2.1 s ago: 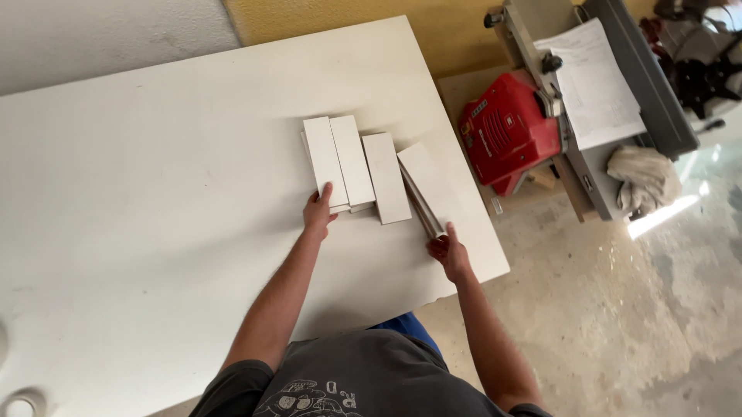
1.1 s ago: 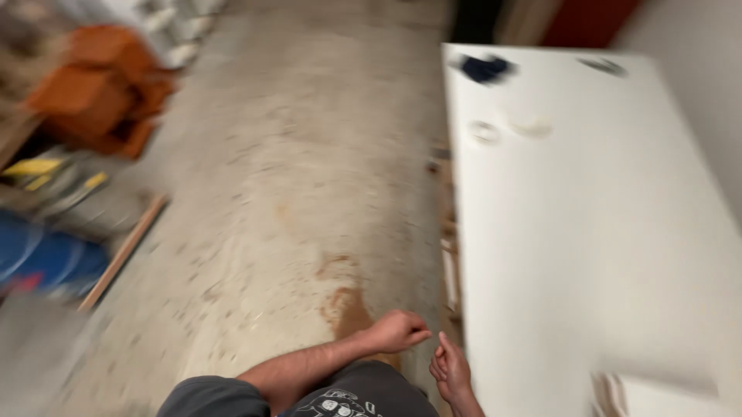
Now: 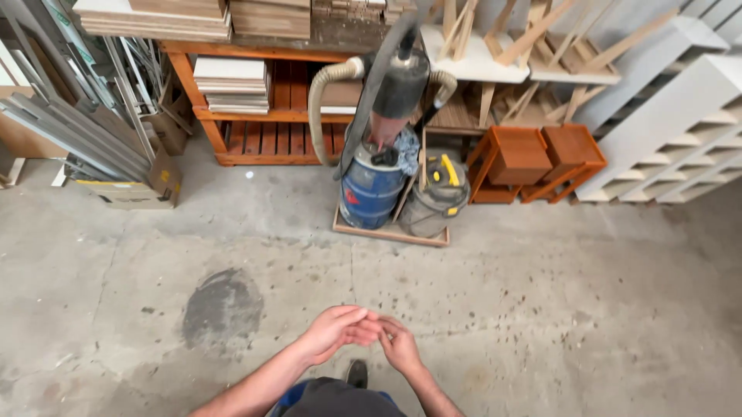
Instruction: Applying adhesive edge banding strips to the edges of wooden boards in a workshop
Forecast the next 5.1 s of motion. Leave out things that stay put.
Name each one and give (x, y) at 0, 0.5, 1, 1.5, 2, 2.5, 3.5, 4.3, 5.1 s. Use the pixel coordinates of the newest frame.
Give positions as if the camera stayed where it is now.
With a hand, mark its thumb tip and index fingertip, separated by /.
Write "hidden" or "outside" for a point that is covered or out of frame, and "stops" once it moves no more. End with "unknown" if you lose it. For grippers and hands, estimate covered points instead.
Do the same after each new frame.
white grooved board: hidden outside outside outside outside outside (253, 164) outside outside
left hand: (365, 311)/(378, 318) (256, 193)/(264, 208) (214, 78)/(218, 86) (232, 10)/(233, 17) (245, 7)/(245, 13) (237, 20)/(235, 25) (309, 162)/(330, 186) outside outside
right hand: (378, 328)/(372, 323) (297, 149)/(305, 155) outside/(304, 1) outside/(321, 4) outside outside (207, 200)/(220, 199) outside outside

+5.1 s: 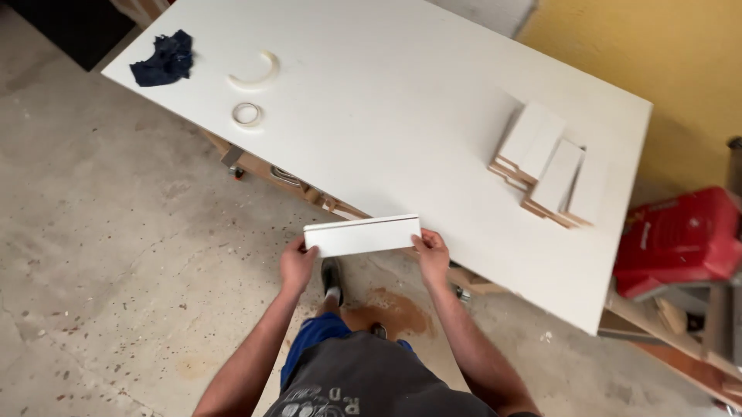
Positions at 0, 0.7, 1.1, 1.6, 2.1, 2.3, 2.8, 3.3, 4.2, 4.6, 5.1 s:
white grooved board: (362, 235) (374, 125) (377, 115) stops
roll of white edge banding: (246, 114) (246, 114) (246, 114) (336, 122) (349, 133) (325, 137) (319, 147) (315, 138) (322, 116) (356, 139) (315, 150)
left hand: (316, 246)/(304, 237) (343, 154)/(334, 148) (271, 129)/(271, 119) (342, 127)/(337, 127) (359, 138)/(360, 134) (336, 131)/(334, 138) (323, 146)/(321, 152) (325, 137)/(318, 140) (327, 103)/(331, 105) (365, 140)/(366, 146) (325, 148)/(322, 153)
right hand: (413, 235)/(419, 230) (414, 153)/(421, 143) (418, 161)/(421, 165) (381, 141)/(378, 142) (386, 142)/(386, 145) (422, 139)/(423, 144) (423, 140)/(424, 146) (369, 129)/(373, 126) (431, 92)/(432, 87) (372, 142)/(371, 145) (423, 141)/(423, 146)

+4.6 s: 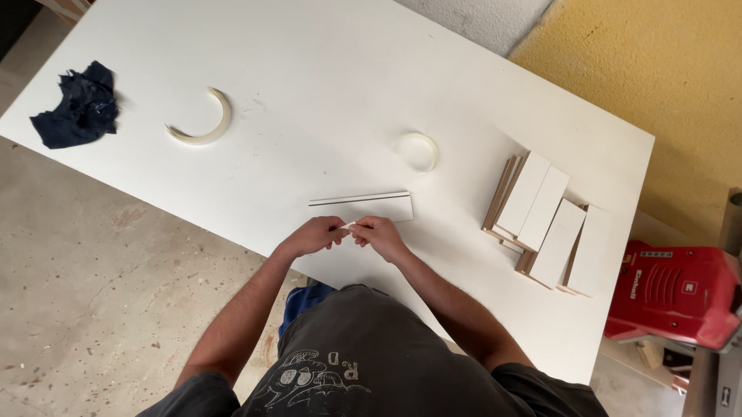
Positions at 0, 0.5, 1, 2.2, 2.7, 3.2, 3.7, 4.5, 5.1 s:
roll of white edge banding: (334, 231) (285, 221) (287, 218) (312, 213) (301, 224) (289, 220) (278, 215) (302, 214) (287, 208)
curled edge banding strip: hidden hidden hidden (397, 145) (371, 127) stops
left hand: (345, 233)/(347, 235) (297, 218)/(295, 222) (299, 214)/(289, 216) (318, 213)/(321, 209) (318, 220)/(316, 220) (295, 218)/(292, 222) (298, 210)/(291, 214) (301, 197)/(301, 197) (305, 203)/(303, 201)
right hand: (353, 228)/(352, 228) (411, 202)/(410, 205) (410, 199)/(409, 201) (391, 186)/(398, 175) (396, 206)/(398, 205) (408, 203)/(409, 205) (364, 226)/(365, 223) (429, 169)/(431, 180) (421, 178)/(424, 182)

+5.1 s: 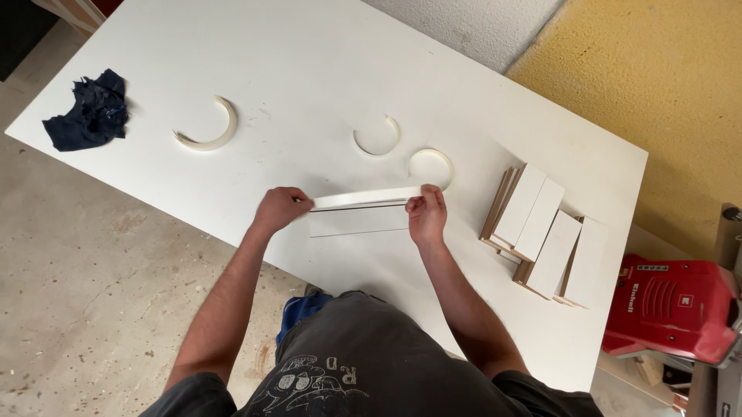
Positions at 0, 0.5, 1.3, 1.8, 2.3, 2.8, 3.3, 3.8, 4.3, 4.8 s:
roll of white edge banding: (292, 212) (287, 220) (288, 227) (290, 225) (284, 213) (312, 218) (315, 205) (281, 197) (275, 195) (330, 223)
curled edge banding strip: (365, 197) (420, 154) (398, 134) stops
curled edge banding strip: hidden hidden hidden hidden hidden (370, 194) (344, 185) (361, 184) (398, 174) (385, 113)
left hand: (310, 208)/(308, 206) (299, 203)/(299, 205) (300, 225)/(297, 229) (299, 222)/(294, 228) (303, 209)/(300, 216) (309, 206)/(311, 203) (323, 197)/(326, 195) (294, 190)/(292, 190) (284, 191)/(282, 190) (342, 215)/(341, 219)
right hand: (423, 186)/(426, 190) (420, 169)/(422, 163) (409, 211)/(408, 215) (410, 210)/(410, 214) (341, 250)/(343, 249) (436, 182)/(437, 190) (410, 196)/(411, 199) (432, 183)/(433, 186) (438, 175)/(440, 176) (357, 217)/(355, 212)

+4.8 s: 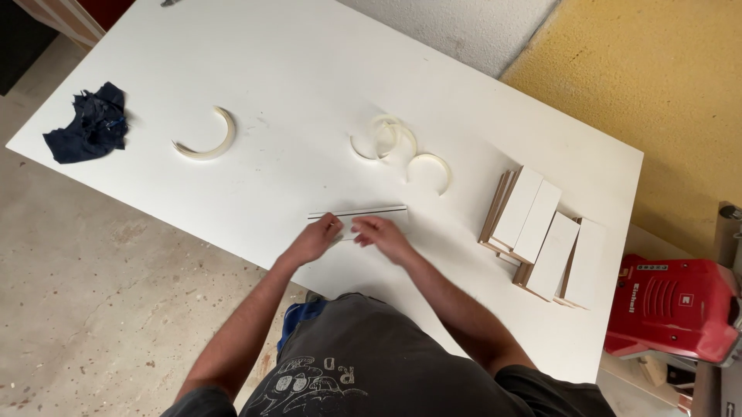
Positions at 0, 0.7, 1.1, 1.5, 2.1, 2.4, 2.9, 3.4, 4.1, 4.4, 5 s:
roll of white edge banding: (329, 232) (286, 234) (285, 239) (288, 238) (292, 214) (291, 222) (336, 231) (313, 233) (286, 234) (288, 234) (294, 218)
curled edge banding strip: hidden hidden hidden hidden hidden (416, 178) (400, 169) stops
left hand: (341, 224)/(340, 227) (296, 231)/(294, 235) (297, 233)/(293, 238) (301, 230)/(292, 233) (302, 209)/(299, 215) (283, 209)/(284, 208) (341, 230)/(343, 230) (326, 232)/(323, 236) (299, 231)/(293, 235) (303, 227)/(293, 229) (307, 212)/(303, 217)
right hand: (356, 225)/(354, 220) (407, 217)/(407, 220) (407, 217)/(407, 220) (407, 216)/(408, 219) (356, 253)/(359, 252) (453, 183)/(449, 188) (362, 221)/(358, 221) (381, 223)/(381, 223) (407, 214)/(408, 217) (407, 214)/(407, 217) (357, 251)/(355, 249)

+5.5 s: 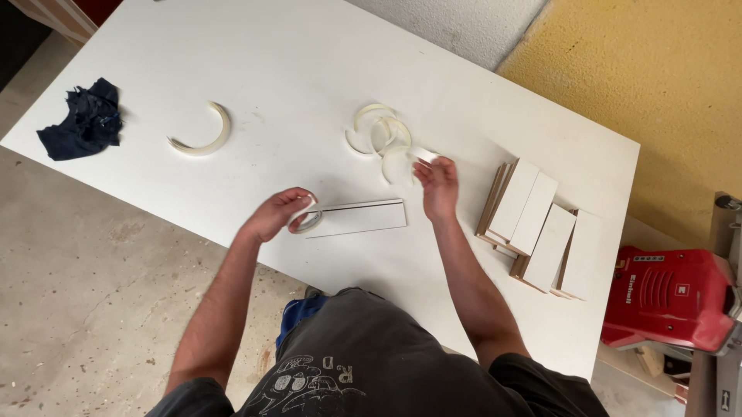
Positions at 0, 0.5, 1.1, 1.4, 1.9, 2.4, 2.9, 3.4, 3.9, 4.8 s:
roll of white edge banding: (305, 217) (333, 230) (281, 229) (284, 230) (281, 216) (288, 211) (338, 229) (281, 223) (283, 229) (279, 219)
curled edge banding strip: (415, 154) (390, 153) stops
curled edge banding strip: hidden hidden hidden hidden hidden (438, 171) (397, 150) stops
left hand: (309, 201)/(315, 201) (341, 230)/(339, 227) (293, 227)/(291, 231) (293, 226)/(289, 233) (293, 214)/(288, 219) (286, 200)/(289, 200) (347, 227)/(344, 232) (291, 225)/(286, 229) (291, 227)/(288, 232) (292, 218)/(286, 220)
right hand: (432, 165)/(436, 162) (358, 226)/(358, 224) (402, 212)/(405, 212) (402, 213)/(405, 213) (351, 235)/(349, 233) (456, 173)/(460, 176) (350, 230)/(349, 228) (404, 215)/(404, 216) (405, 214)/(405, 216) (386, 213)/(388, 212)

